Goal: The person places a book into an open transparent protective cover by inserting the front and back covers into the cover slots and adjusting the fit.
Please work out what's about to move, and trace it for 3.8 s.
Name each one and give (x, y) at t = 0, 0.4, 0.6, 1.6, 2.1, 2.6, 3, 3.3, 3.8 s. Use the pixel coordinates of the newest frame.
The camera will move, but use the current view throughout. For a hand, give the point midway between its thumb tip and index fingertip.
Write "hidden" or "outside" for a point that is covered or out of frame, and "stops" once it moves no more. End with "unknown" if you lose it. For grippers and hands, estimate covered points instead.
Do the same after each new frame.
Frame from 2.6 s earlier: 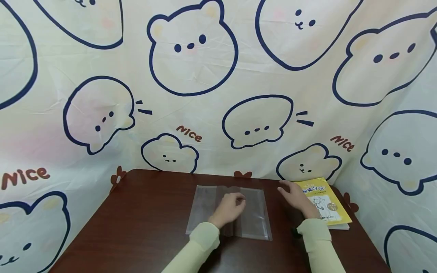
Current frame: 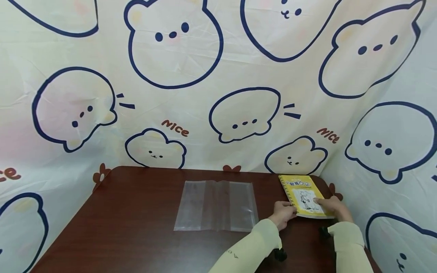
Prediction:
yellow paperback book: (305, 196) (305, 198) (304, 198) (299, 194) (289, 193) (279, 193) (272, 192) (266, 192) (256, 195)
left hand: (290, 206) (290, 208) (289, 208) (281, 205) (270, 203) (260, 199) (254, 198) (248, 199) (238, 199)
right hand: (318, 201) (318, 202) (320, 203) (308, 201) (298, 199) (286, 199) (280, 198) (272, 198) (263, 201)

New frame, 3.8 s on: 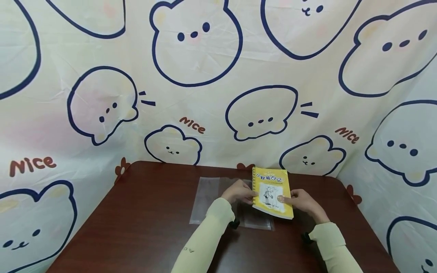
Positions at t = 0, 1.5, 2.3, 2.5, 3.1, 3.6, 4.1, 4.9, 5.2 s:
yellow paperback book: (272, 193) (254, 199) (252, 202) stops
left hand: (253, 196) (235, 204) (233, 208) (233, 209) (232, 210) (232, 211) (232, 212) (219, 193) (213, 197)
right hand: (277, 200) (260, 206) (258, 207) (258, 208) (257, 209) (258, 209) (259, 209) (260, 199) (259, 193)

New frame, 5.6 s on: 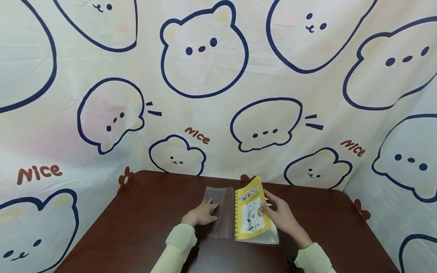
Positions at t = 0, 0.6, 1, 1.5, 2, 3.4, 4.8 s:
yellow paperback book: (255, 213) (253, 215) (251, 214) (249, 215) (248, 215) (249, 215) (244, 214)
right hand: (256, 197) (240, 195) (231, 200) (222, 208) (218, 210) (222, 214) (215, 213)

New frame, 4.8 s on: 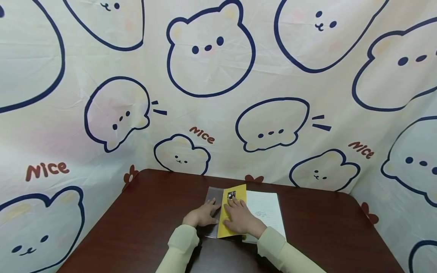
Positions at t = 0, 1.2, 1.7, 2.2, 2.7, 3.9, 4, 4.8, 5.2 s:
yellow paperback book: (249, 215) (247, 215) (248, 216) (247, 215) (246, 215) (239, 215) (239, 214) (235, 214) (235, 214)
right hand: (219, 214) (234, 209) (238, 210) (236, 210) (235, 209) (227, 212) (226, 212) unknown

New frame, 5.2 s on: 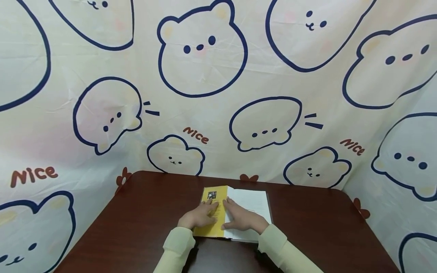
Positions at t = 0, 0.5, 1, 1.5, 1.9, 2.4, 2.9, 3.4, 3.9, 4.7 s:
right hand: (217, 213) (241, 204) (260, 210) (263, 213) (261, 212) (252, 199) (239, 196) (230, 200) (248, 191) (243, 205)

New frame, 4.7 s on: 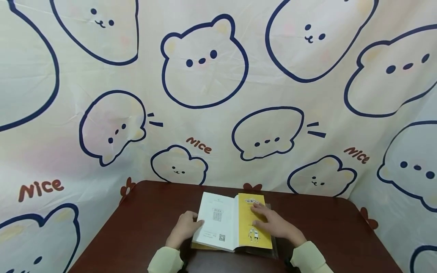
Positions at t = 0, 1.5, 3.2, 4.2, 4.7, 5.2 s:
yellow paperback book: (234, 223) (231, 222) (231, 221) (223, 222) (220, 222) (219, 222)
left hand: (196, 219) (248, 219) (264, 222) (246, 229) (239, 229) (235, 229)

